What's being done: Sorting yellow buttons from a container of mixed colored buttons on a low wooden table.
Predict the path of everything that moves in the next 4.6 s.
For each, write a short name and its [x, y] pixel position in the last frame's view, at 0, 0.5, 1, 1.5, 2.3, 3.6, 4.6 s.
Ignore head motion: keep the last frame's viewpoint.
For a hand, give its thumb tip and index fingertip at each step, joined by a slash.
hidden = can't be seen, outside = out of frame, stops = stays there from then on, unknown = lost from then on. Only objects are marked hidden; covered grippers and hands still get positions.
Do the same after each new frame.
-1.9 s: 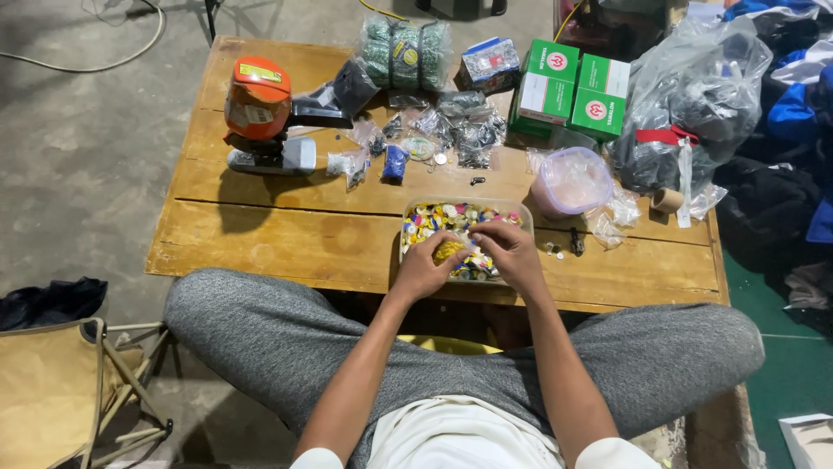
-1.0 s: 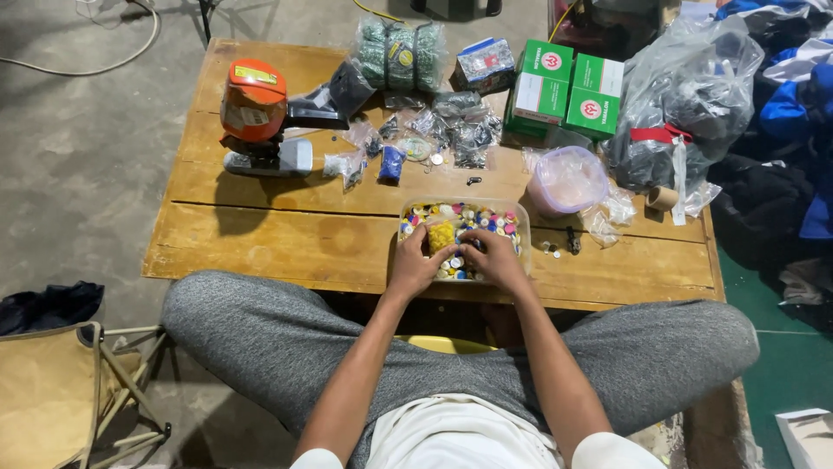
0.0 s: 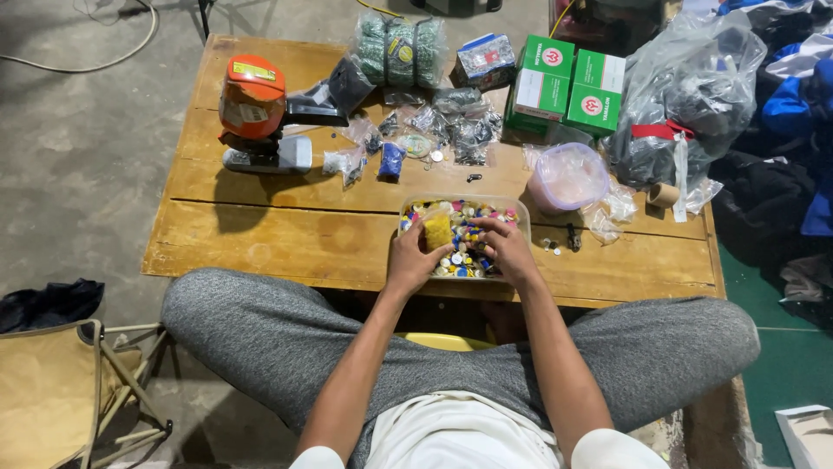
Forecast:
small clear bag of yellow buttons: [437, 229] [435, 231] [438, 234] [440, 237] [445, 242] [446, 247] [438, 227]
left hand: [454, 249]/[435, 218] [456, 245]/[433, 224] [455, 241]/[441, 227] [462, 243]/[445, 228] [469, 244]/[453, 236] [462, 261]/[459, 242] [447, 241]/[442, 222]
right hand: [475, 234]/[469, 215] [466, 242]/[468, 222] [468, 240]/[465, 233] [463, 244]/[462, 237] [471, 235]/[472, 224] [465, 237]/[461, 226] [459, 260]/[454, 251]

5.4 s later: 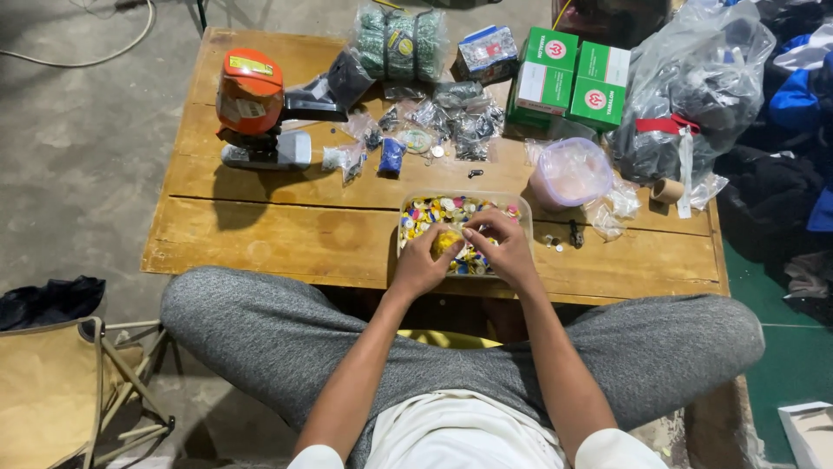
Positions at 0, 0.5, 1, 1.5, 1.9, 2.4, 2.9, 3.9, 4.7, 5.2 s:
small clear bag of yellow buttons: [448, 240] [446, 232] [441, 228] [434, 223] [440, 226] [441, 228] [441, 228] [437, 233] [446, 238] [440, 227]
left hand: [466, 243]/[455, 236] [458, 244]/[448, 223] [457, 239]/[442, 225] [447, 231]/[436, 223] [450, 236]/[442, 222] [450, 238]/[444, 226] [451, 238]/[442, 226] [455, 234]/[443, 220] [460, 249]/[457, 230] [456, 236]/[441, 218]
right hand: [463, 232]/[465, 224] [483, 223]/[480, 214] [468, 245]/[464, 235] [459, 249]/[457, 240] [458, 247]/[457, 241] [456, 247]/[459, 243] [453, 242]/[460, 241] [470, 229]/[468, 217] [473, 230]/[466, 218] [466, 253]/[456, 243]

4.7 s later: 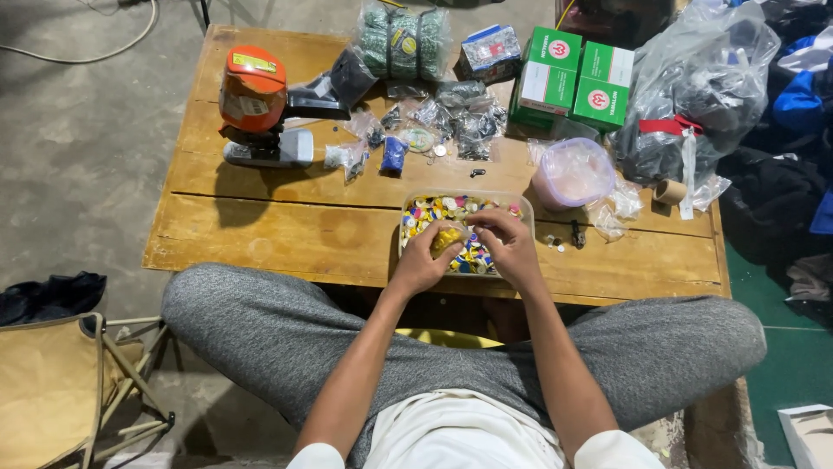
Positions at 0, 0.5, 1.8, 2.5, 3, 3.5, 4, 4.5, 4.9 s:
small clear bag of yellow buttons: [448, 237] [442, 226] [435, 225] [448, 238] [448, 237] [441, 226] stops
left hand: [462, 248]/[459, 229] [458, 235]/[443, 217] [447, 232]/[437, 209] [466, 245]/[454, 234] [463, 247]/[458, 230] [461, 241]/[439, 221] [453, 231]/[433, 213] [456, 243]/[434, 222] [456, 245]/[439, 228]
right hand: [475, 229]/[468, 217] [468, 252]/[458, 242] [467, 259]/[467, 255] [474, 225]/[477, 213] [477, 223]/[472, 218] [466, 259]/[460, 236] [485, 239]/[470, 221] [480, 244]/[472, 213] [486, 231]/[479, 210]

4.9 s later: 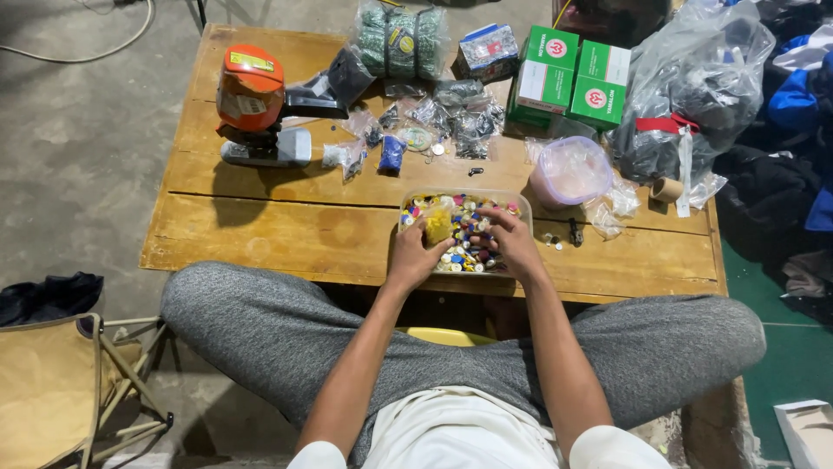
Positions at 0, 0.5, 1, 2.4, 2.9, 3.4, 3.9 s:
small clear bag of yellow buttons: [437, 224] [443, 223] [442, 224] [453, 236] stops
left hand: [455, 243]/[438, 226] [455, 242]/[444, 227] [455, 244]/[444, 226] [464, 254]/[464, 237] [463, 256]/[460, 233] [460, 260]/[463, 242] [449, 259]/[462, 241]
right hand: [485, 229]/[478, 208] [472, 233]/[475, 208] [483, 232]/[470, 225] [467, 230]/[465, 223] stops

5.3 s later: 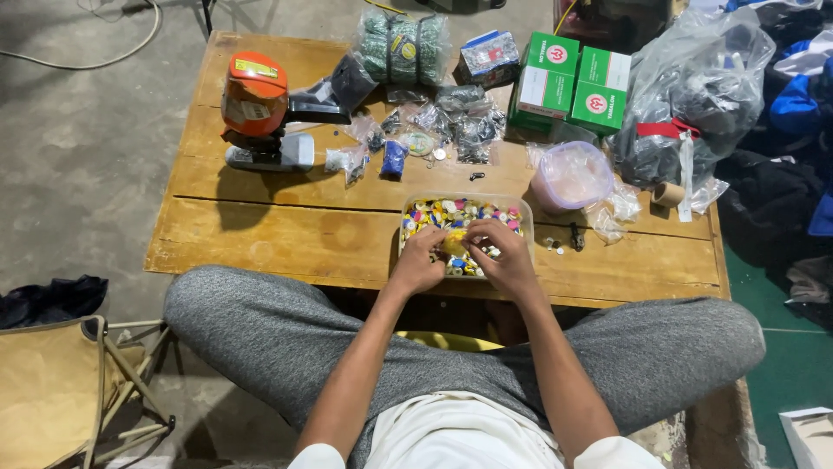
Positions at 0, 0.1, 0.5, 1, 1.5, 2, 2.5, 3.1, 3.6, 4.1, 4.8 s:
left hand: [445, 257]/[452, 249] [449, 258]/[453, 250] [453, 255]/[458, 244] [456, 260]/[458, 248] [457, 258]/[451, 250] [455, 255]/[454, 247] [461, 255]/[456, 247] [462, 258]/[460, 247] [467, 256]/[467, 245] [467, 256]/[478, 233] [464, 240]/[471, 227]

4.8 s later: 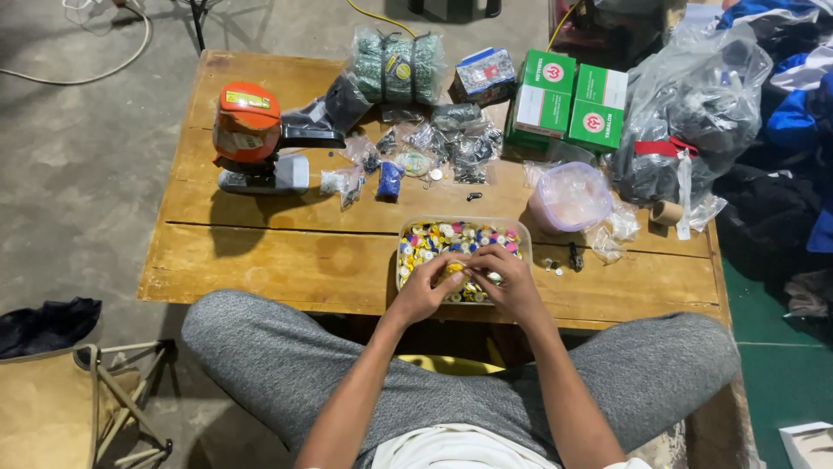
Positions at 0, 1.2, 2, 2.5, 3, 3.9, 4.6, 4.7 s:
small clear bag of yellow buttons: [454, 268] [460, 270] [431, 187] [412, 185] stops
left hand: [463, 275]/[470, 260] [458, 266]/[462, 262] [437, 259]/[439, 248] [440, 263]/[447, 253] [438, 265]/[446, 255] [427, 266]/[435, 258] [436, 272]/[447, 260] [440, 271]/[448, 259]
right hand: [466, 270]/[463, 266] [464, 269]/[464, 267] [438, 175]/[438, 170] [419, 170]/[416, 164] [436, 172]/[425, 158] [573, 273]/[573, 265] [608, 264]/[603, 258] [613, 259]/[608, 253]

